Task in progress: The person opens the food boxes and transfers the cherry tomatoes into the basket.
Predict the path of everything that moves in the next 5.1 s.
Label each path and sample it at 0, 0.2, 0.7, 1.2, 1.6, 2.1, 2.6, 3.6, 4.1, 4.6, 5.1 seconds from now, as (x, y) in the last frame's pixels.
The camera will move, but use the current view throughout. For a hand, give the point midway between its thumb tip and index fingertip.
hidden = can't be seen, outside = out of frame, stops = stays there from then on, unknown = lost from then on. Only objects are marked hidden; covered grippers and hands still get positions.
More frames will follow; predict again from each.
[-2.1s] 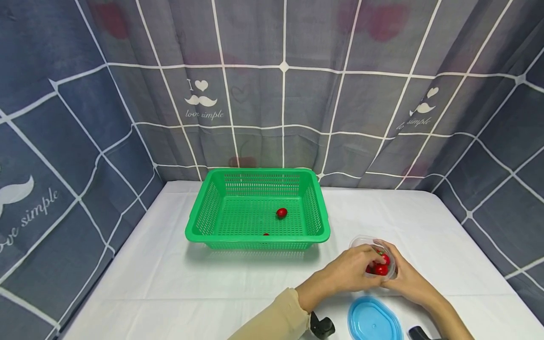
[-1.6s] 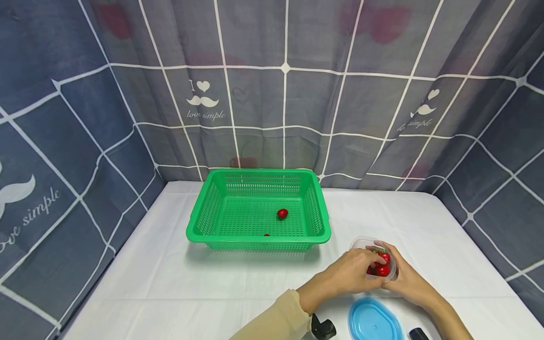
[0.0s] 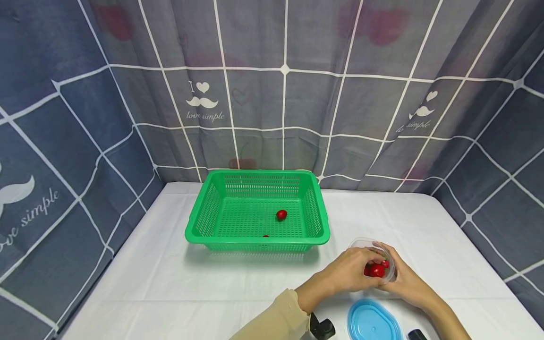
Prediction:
large red cherry tomato: (377, 270) (373, 269) (370, 268) (371, 266) (371, 258) (367, 249) (358, 239) (330, 213) (314, 203) (296, 194) (280, 188)
left hand: (386, 275) (386, 277) (378, 275) (377, 271) (378, 263) (375, 252) (367, 244) (338, 217) (321, 206) (303, 196) (286, 189)

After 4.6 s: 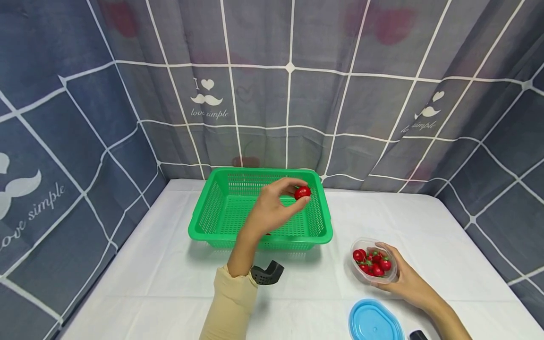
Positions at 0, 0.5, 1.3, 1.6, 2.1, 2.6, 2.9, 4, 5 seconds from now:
large red cherry tomato: (303, 193) (286, 186) (303, 235) stops
left hand: (307, 195) (289, 188) (288, 188) (295, 190) (315, 195) (341, 210) (353, 217) (383, 258) (387, 270)

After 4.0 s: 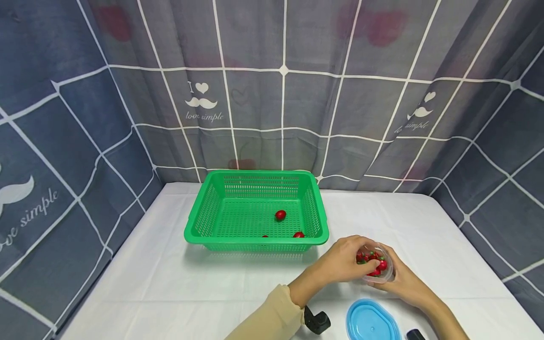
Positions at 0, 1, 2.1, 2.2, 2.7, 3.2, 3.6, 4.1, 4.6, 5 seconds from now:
red cherry tomato: hidden hidden hidden hidden hidden hidden hidden hidden (367, 247) (356, 236)
left hand: (378, 257) (383, 270) (385, 272) (386, 273) (384, 275) (383, 275) (380, 272) (377, 257) (368, 241) (358, 229)

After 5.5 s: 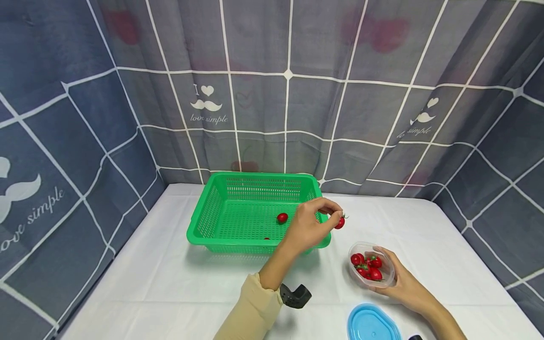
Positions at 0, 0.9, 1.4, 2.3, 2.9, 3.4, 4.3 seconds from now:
red cherry tomato: (339, 222) (302, 199) (287, 194) (277, 240) stops
left hand: (341, 215) (303, 192) (286, 186) (298, 190) (333, 208) (356, 229) (375, 263)

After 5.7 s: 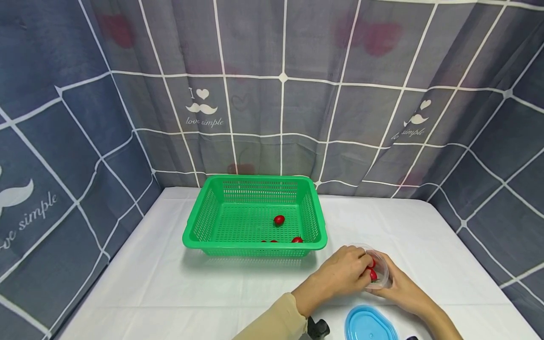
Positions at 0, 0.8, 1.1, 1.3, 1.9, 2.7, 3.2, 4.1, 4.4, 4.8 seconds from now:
small red cherry tomato: hidden (374, 275) (373, 275) (373, 275) (373, 270) (369, 252) (360, 240) (332, 217) (318, 207) (299, 198)
left hand: (367, 274) (379, 282) (378, 282) (379, 283) (378, 274) (372, 256) (363, 243) (333, 219) (319, 210) (301, 200)

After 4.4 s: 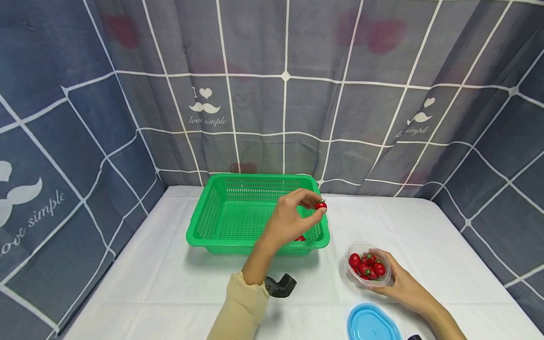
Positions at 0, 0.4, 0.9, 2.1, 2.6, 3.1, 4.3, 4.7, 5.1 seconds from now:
small red cherry tomato: (320, 206) (302, 197) (287, 193) (300, 222) stops
left hand: (322, 209) (303, 199) (288, 193) (299, 197) (329, 212) (356, 232) (381, 271) (381, 274) (381, 278)

